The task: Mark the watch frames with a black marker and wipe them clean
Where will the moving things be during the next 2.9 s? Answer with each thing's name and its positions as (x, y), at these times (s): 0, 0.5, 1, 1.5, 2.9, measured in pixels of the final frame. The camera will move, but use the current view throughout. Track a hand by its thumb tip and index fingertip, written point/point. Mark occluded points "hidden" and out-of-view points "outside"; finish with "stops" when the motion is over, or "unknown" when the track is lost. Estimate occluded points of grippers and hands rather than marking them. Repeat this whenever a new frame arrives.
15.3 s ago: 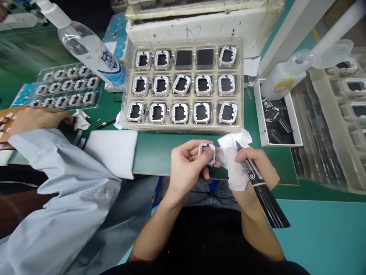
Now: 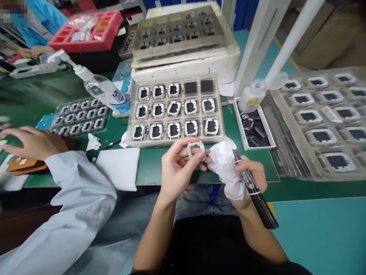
black marker: (255, 194) (238, 181) (241, 183) (243, 177) (238, 177)
white wiping cloth: (232, 181) (221, 174) (220, 174) (222, 171) (217, 171)
silver watch frame: (196, 150) (200, 161) (200, 163) stops
left hand: (206, 150)/(199, 141) (209, 162)/(205, 153) (209, 164)/(206, 155) (213, 168)/(208, 158) (209, 165)/(208, 155)
right hand: (226, 166)/(232, 170) (213, 161)/(218, 163) (213, 160)/(216, 165) (215, 156)/(219, 161) (208, 160)/(216, 163)

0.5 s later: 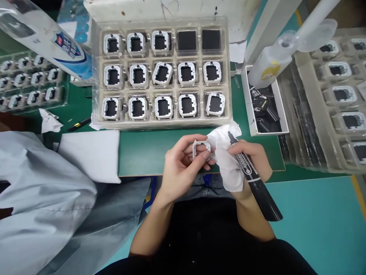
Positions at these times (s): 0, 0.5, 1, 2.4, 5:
black marker: (254, 180) (256, 181) (259, 174) (252, 174) (290, 163)
white wiping cloth: (230, 170) (227, 168) (229, 163) (223, 164) (270, 173)
left hand: (213, 152)/(207, 140) (213, 155)/(209, 143) (217, 160)/(210, 146) (213, 156)/(210, 142) (209, 154)/(206, 139)
right hand: (220, 152)/(227, 155) (218, 150)/(222, 157) (221, 145)/(226, 151) (212, 149)/(221, 153) (290, 149)/(265, 153)

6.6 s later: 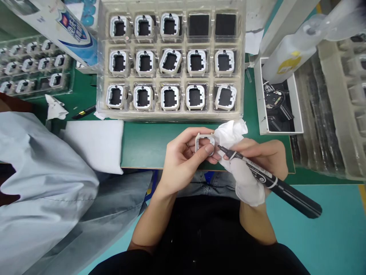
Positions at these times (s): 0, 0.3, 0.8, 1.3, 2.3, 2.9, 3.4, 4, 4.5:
black marker: (271, 181) (259, 179) (255, 178) (254, 176) (244, 181) (252, 171) (257, 168) (256, 174) (257, 174)
white wiping cloth: (247, 182) (234, 176) (230, 176) (230, 173) (221, 170) (227, 167) (230, 168) (231, 174) (231, 171)
left hand: (218, 145)/(214, 133) (218, 143)/(211, 133) (213, 144)/(212, 136) (212, 144)/(213, 136) (209, 148)/(213, 135) (211, 146)/(212, 135) (210, 147)/(210, 136) (213, 145)/(213, 134) (215, 144)/(215, 133)
right hand: (228, 161)/(245, 156) (216, 163)/(234, 155) (215, 158)/(227, 155) (217, 155)/(226, 155) (214, 153)/(220, 151) (218, 152)/(223, 151) (217, 154)/(224, 151) (217, 157)/(227, 155) (225, 152)/(228, 153)

